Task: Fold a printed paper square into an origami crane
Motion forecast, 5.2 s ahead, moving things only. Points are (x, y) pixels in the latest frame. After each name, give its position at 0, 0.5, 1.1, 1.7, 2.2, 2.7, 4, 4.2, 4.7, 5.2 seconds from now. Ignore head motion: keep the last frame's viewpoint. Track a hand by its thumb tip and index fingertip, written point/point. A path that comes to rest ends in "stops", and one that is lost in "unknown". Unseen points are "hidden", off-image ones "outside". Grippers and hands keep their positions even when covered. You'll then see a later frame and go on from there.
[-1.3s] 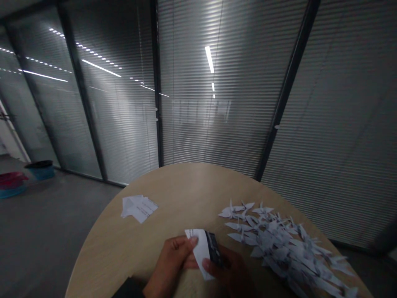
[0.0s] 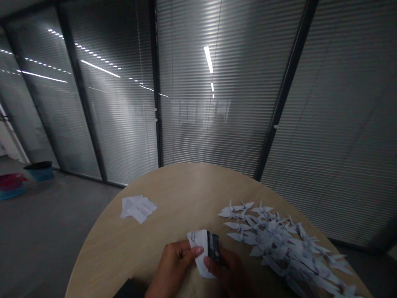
folded white paper with dark printed band: (205, 250) (206, 249) (210, 244) (203, 254) (202, 256) (200, 259) (204, 252) (201, 251) (201, 256) (199, 261)
left hand: (204, 247)/(204, 263) (204, 248)/(200, 272) (208, 250)/(201, 267) (201, 244)/(198, 251) (196, 235)/(193, 244) (189, 229)/(187, 248) (201, 239)/(205, 248) (197, 233)/(202, 247) (196, 234)/(202, 250) (195, 233)/(199, 242)
right hand: (203, 255)/(202, 258) (203, 255)/(204, 261) (206, 249)/(204, 259) (202, 260)/(199, 265) (201, 263)/(200, 269) (199, 269)/(197, 273) (202, 259)/(202, 267) (201, 257)/(199, 257) (214, 244)/(207, 241) (214, 259)/(202, 244)

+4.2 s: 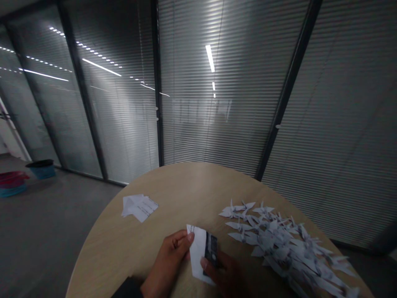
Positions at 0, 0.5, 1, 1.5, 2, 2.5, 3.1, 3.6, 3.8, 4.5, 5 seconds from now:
folded white paper with dark printed band: (202, 251) (203, 256) (200, 261) (196, 263) (195, 259) (198, 262) (201, 271) (202, 275) (201, 275) stops
left hand: (199, 232)/(203, 247) (198, 233)/(203, 250) (197, 233)/(201, 242) (192, 228)/(199, 239) (193, 230)/(198, 239) (200, 238)/(203, 245) (202, 238)/(202, 248) (205, 245)/(204, 246) (203, 242)/(202, 247) (197, 233)/(196, 262) (203, 240)/(199, 257)
right hand: (202, 257)/(200, 257) (215, 244)/(208, 240) (215, 259)/(203, 244) (213, 261)/(199, 250) (213, 258)/(200, 243) (201, 254)/(198, 264) (200, 257)/(206, 273) (199, 257)/(207, 276) (199, 259)/(204, 277) (198, 263)/(202, 280) (199, 259)/(201, 277)

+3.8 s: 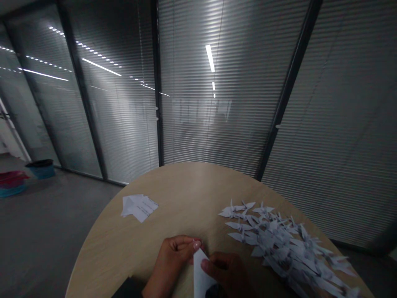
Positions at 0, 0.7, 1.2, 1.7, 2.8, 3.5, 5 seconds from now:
folded white paper with dark printed band: (202, 276) (199, 277) (199, 276) (198, 275) (197, 275) (196, 275) (195, 267)
left hand: (204, 242)/(203, 247) (198, 233)/(196, 262) (204, 240)/(199, 257) (205, 243)/(197, 256) (203, 247)/(198, 251) (207, 253)/(198, 258) (208, 251)/(198, 249)

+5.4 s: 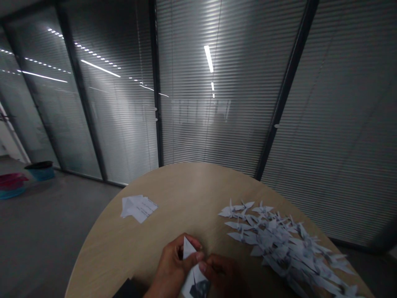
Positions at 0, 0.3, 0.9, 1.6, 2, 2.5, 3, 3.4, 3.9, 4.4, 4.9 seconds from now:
folded white paper with dark printed band: (194, 273) (195, 269) (200, 279) (199, 276) (199, 270) (193, 263) (198, 264) (195, 266) (199, 266) (198, 267) (196, 257)
left hand: (205, 254)/(199, 249) (202, 241)/(196, 241) (203, 245)/(200, 257) (197, 240)/(201, 255) (192, 231)/(196, 246) (187, 226)/(191, 240) (189, 227)/(193, 239) (206, 252)/(198, 250) (201, 244)/(202, 248) (192, 231)/(199, 246) (191, 229)/(198, 235)
right hand: (200, 262)/(209, 280) (202, 260)/(210, 277) (202, 263)/(207, 278) (202, 261)/(203, 277) (205, 256)/(205, 272) (205, 252)/(202, 266) (210, 251)/(212, 267) (205, 256)/(206, 271) (206, 252)/(210, 269) (208, 252)/(210, 269) (206, 260)/(199, 242)

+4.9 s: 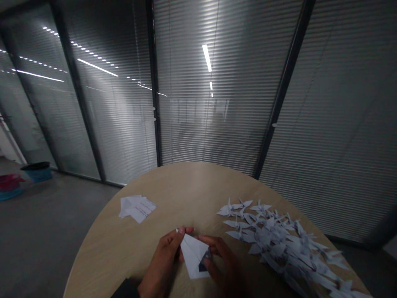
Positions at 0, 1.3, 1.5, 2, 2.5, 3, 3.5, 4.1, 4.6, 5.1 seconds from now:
folded white paper with dark printed band: (194, 255) (209, 263) (211, 263) (207, 273) (196, 256) (196, 245) (193, 238) stops
left hand: (189, 227)/(196, 234) (206, 256)/(202, 250) (208, 259)/(205, 257) (211, 266)/(207, 279) (206, 250)/(208, 254) (201, 246)/(202, 240) (194, 239)/(195, 239) (192, 238)/(192, 233) (198, 244)/(196, 239) (196, 238)/(200, 237)
right hand: (204, 258)/(197, 241) (212, 243)/(210, 251) (212, 243)/(211, 252) (205, 253)/(205, 258) (204, 260)/(197, 250) (205, 256)/(195, 256) (208, 256)/(199, 254) (208, 260)/(199, 254) (201, 267)/(191, 260) (205, 257)/(202, 261)

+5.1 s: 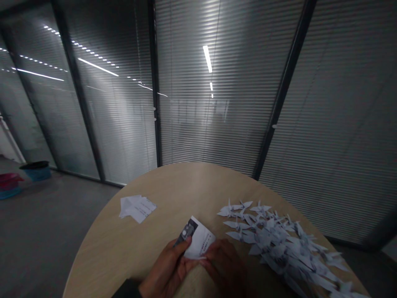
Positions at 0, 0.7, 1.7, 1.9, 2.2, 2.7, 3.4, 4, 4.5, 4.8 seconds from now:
folded white paper with dark printed band: (197, 238) (204, 242) (208, 241) (209, 245) (210, 248) (209, 249) (209, 248) (207, 248) (206, 251) (210, 247)
left hand: (197, 238)/(201, 238) (198, 239)/(205, 239) (203, 243)/(202, 243) (205, 246)/(201, 245) (207, 250)/(200, 247) (200, 239)/(199, 250) (196, 232)/(205, 243) (194, 231)/(198, 251) (191, 232)/(195, 253) (201, 239)/(207, 245)
right hand: (206, 257)/(203, 262) (207, 250)/(220, 233) (207, 250)/(206, 248) (204, 254)/(203, 252) (203, 254)/(203, 257) (203, 255)/(204, 261) (203, 254)/(204, 262) (202, 257)/(201, 264) (200, 261)/(200, 269) (205, 254)/(203, 262)

